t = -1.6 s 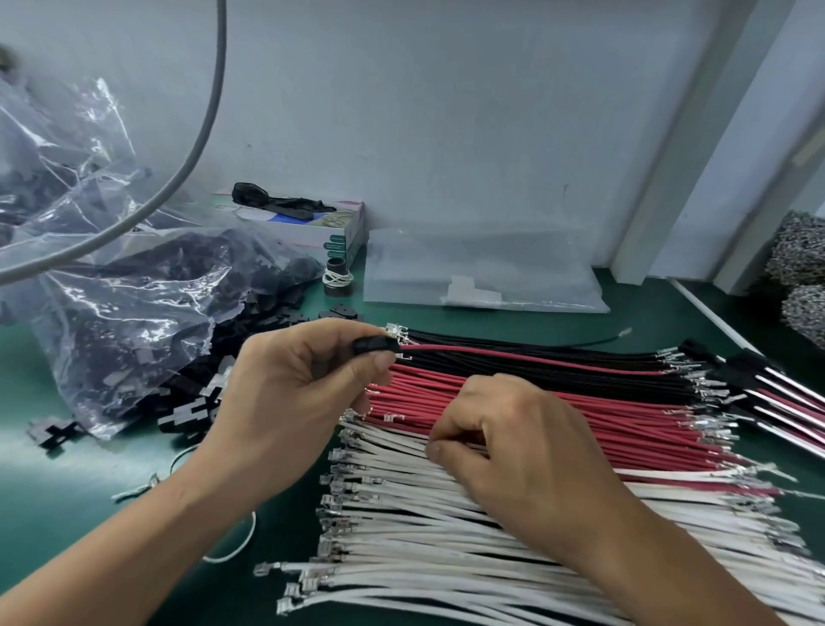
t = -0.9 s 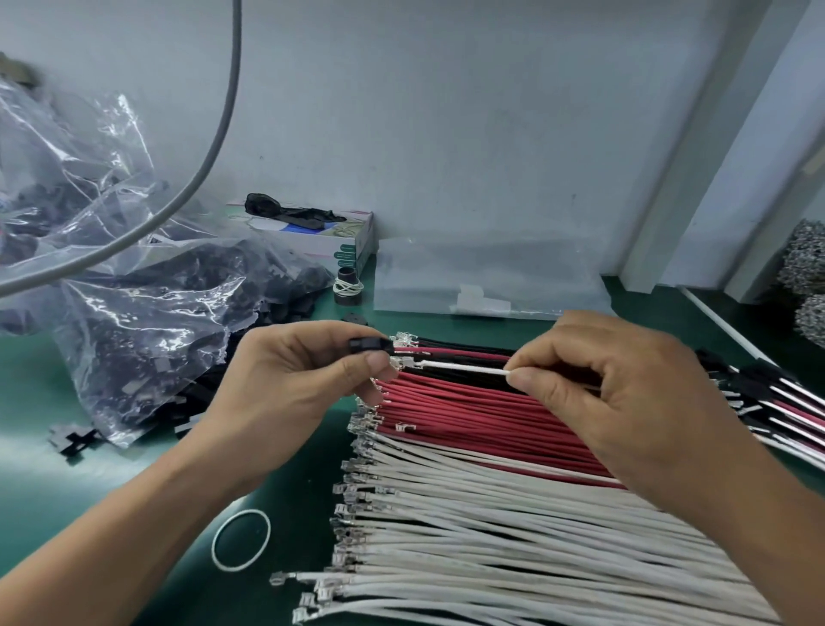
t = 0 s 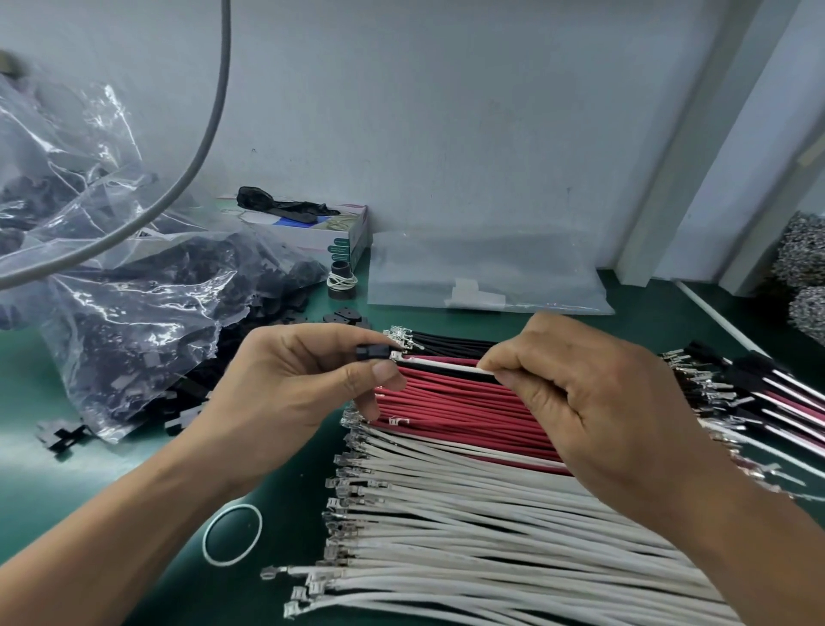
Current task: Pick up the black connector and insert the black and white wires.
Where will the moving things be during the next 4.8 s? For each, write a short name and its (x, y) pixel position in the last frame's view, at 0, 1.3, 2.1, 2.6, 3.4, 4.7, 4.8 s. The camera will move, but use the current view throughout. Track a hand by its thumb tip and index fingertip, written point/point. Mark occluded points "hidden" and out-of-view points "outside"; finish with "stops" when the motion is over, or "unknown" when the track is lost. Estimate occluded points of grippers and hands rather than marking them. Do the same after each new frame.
black connector with black and red wires: (374, 351) (398, 386) (386, 217) (742, 366) hidden hidden hidden
white wire: (464, 368) (437, 394) (503, 259) outside hidden hidden hidden
left hand: (381, 376)/(393, 355) (416, 409)/(424, 388) (317, 298)/(348, 298) (322, 357)/(301, 354) (323, 371)/(326, 357) (412, 401)/(416, 376) (410, 406)/(419, 378)
right hand: (502, 365)/(483, 369) (452, 389)/(458, 400) (589, 273)/(569, 260) outside (447, 352)/(450, 361) (466, 381)/(453, 382) (466, 379)/(452, 382)

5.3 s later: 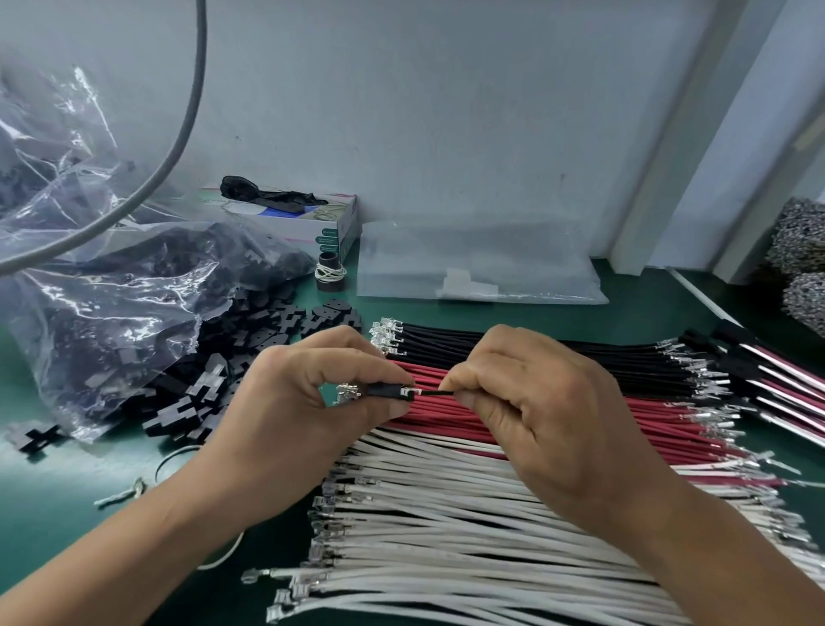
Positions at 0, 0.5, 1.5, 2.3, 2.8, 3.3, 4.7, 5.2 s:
black connector: (385, 390) (389, 388) (359, 345) (389, 362) (386, 368) (397, 377) (359, 346) (368, 354)
black wire: (441, 392) (429, 387) (514, 339) hidden hidden hidden hidden hidden
red wire: hidden hidden hidden (436, 370) (432, 374) (420, 380) (523, 381) (426, 367)
left hand: (408, 408)/(416, 382) (409, 409)/(415, 377) (371, 364)/(373, 331) (372, 356)/(396, 356) (372, 350)/(394, 361) (391, 369)/(412, 359) (376, 361)/(375, 336) (374, 383)/(384, 349)
right hand: (457, 381)/(448, 387) (443, 383)/(431, 381) (413, 420)/(419, 418) (455, 361)/(438, 365) (456, 369)/(447, 369) (432, 372)/(426, 378) (382, 452)/(404, 451) (458, 357)/(454, 369)

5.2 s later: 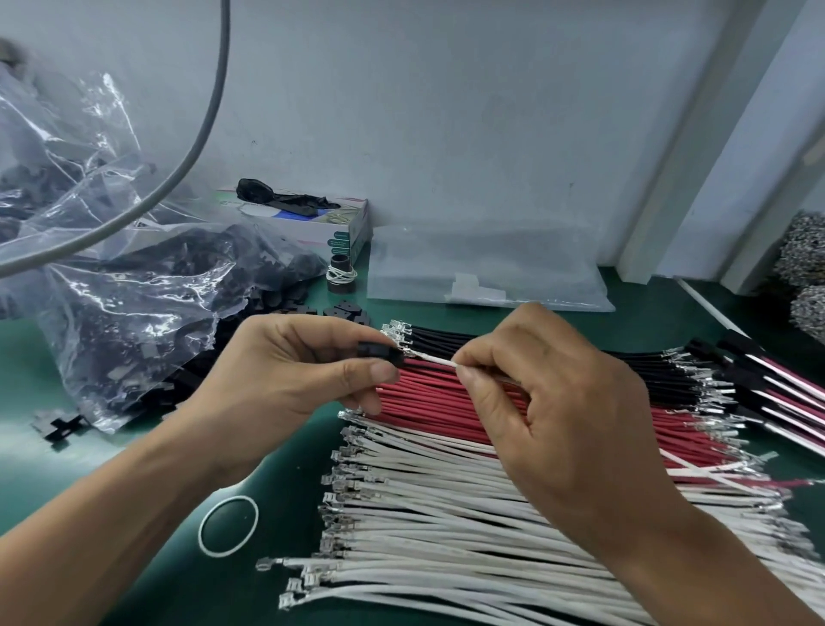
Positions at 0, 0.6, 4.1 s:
white wire: (441, 360) (429, 376) hidden
right hand: (468, 359)/(463, 371) (453, 372)/(448, 378) unknown

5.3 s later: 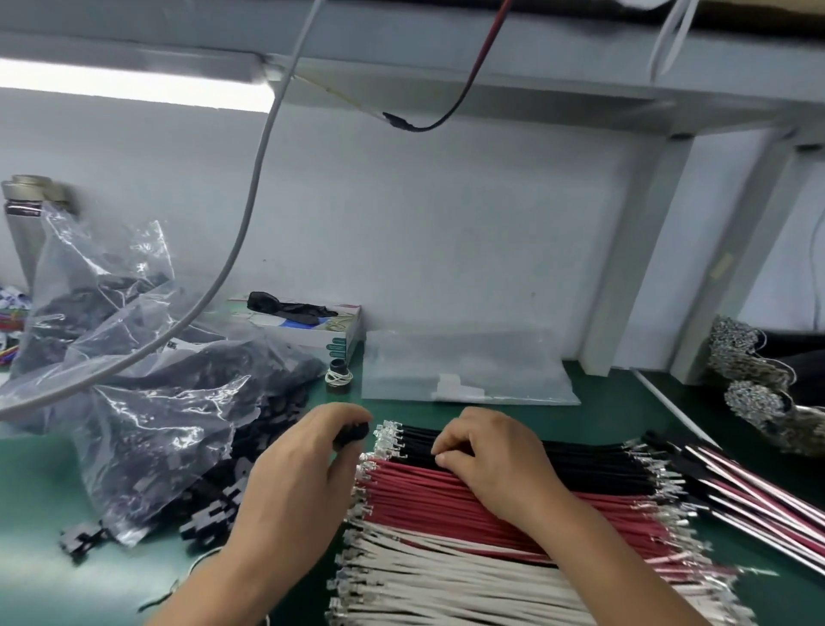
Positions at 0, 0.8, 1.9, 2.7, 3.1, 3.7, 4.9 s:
black connector: (351, 434) (388, 476) (397, 501) (410, 503) (404, 494) (396, 464) (392, 453)
black wire: hidden (459, 470) (449, 504) (440, 502) (432, 492) (432, 469) (441, 469)
left hand: (361, 446)/(368, 423) (398, 492)/(415, 469) (417, 519)/(428, 493) (426, 519)/(434, 489) (420, 510)/(422, 484) (407, 480)/(409, 448) (394, 443)/(396, 445)
right hand: (433, 448)/(430, 448) (477, 467)/(472, 469) (462, 498)/(454, 500) (448, 496)/(443, 497) (444, 486)/(447, 497) (421, 513)/(423, 502) (473, 468)/(465, 471)

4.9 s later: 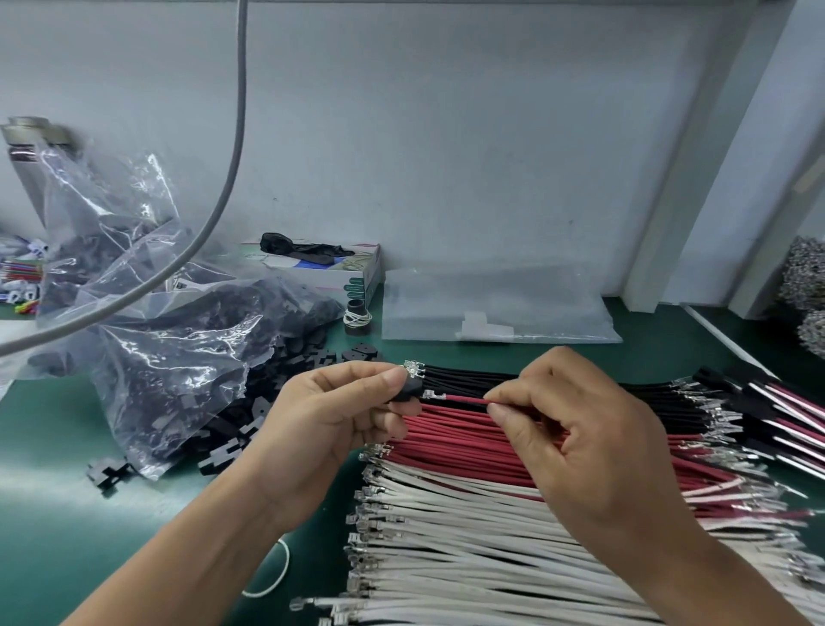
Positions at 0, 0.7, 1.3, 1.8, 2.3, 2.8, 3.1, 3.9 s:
black connector: (409, 388) (412, 401) (419, 412) (429, 424) (398, 379) (399, 394) (405, 407) (408, 406)
black wire: (464, 405) hidden hidden hidden (509, 401) hidden hidden hidden
red wire: (474, 400) (471, 407) (468, 415) (461, 427) (529, 397) (549, 404) (566, 427) (453, 411)
left hand: (409, 377)/(414, 381) (412, 389)/(415, 391) (433, 434)/(436, 412) (444, 445)/(448, 422) (408, 404)/(412, 385) (415, 413)/(415, 393) (422, 423)/(423, 400) (414, 427)/(421, 399)
right hand: (500, 405)/(491, 408) (496, 401)/(493, 400) (491, 409)/(481, 411) (471, 429)/(471, 436) (535, 393)/(540, 393) (620, 434)/(555, 377) (419, 544)/(426, 513) (479, 420)/(468, 420)

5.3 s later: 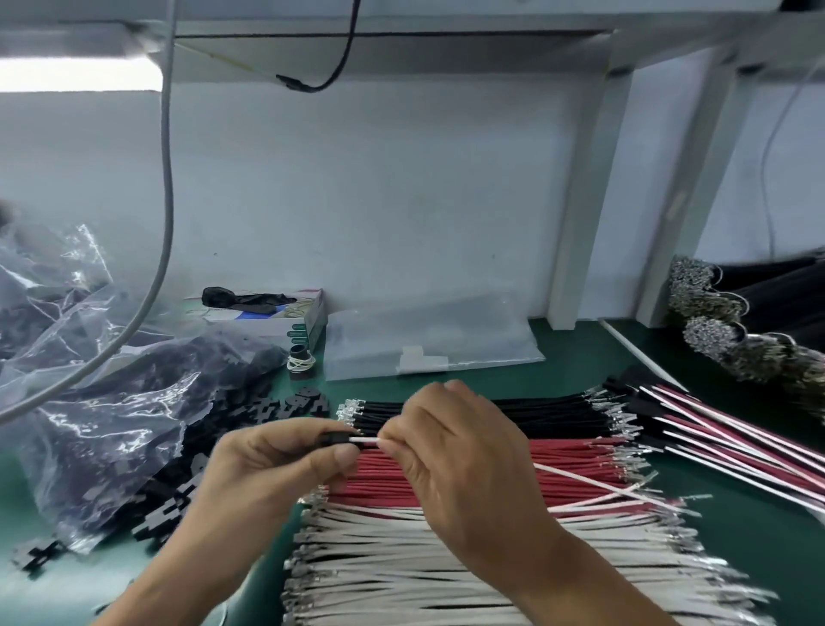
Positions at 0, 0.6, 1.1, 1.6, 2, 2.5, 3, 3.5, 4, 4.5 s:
black connector: (335, 439) (601, 291) (627, 384) (637, 380) (643, 378) hidden hidden hidden hidden hidden
white wire: (367, 440) (669, 311) (656, 394) (671, 393) (697, 400) hidden hidden hidden hidden hidden
black connector: hidden hidden hidden hidden (288, 416) (286, 427) (307, 426) (344, 432) (348, 445) (352, 453)
black wire: hidden hidden hidden hidden hidden hidden (390, 350) (403, 423) (396, 442) (388, 450)
left hand: (342, 464)/(349, 441) (257, 412)/(259, 385) (296, 412)/(293, 407) (281, 395)/(302, 385) (310, 419)/(313, 394) (315, 416)/(309, 404) (331, 452)/(335, 424) (357, 455)/(356, 423) (367, 474)/(365, 436) (367, 473)/(365, 440)
right hand: (384, 428)/(393, 435) (727, 315)/(706, 313) (673, 386)/(658, 372) (685, 399)/(677, 379) (722, 383)/(705, 371) (382, 403)/(383, 393) (401, 344)/(396, 351) (435, 420)/(417, 405) (417, 439)/(400, 431) (401, 450)/(388, 441)

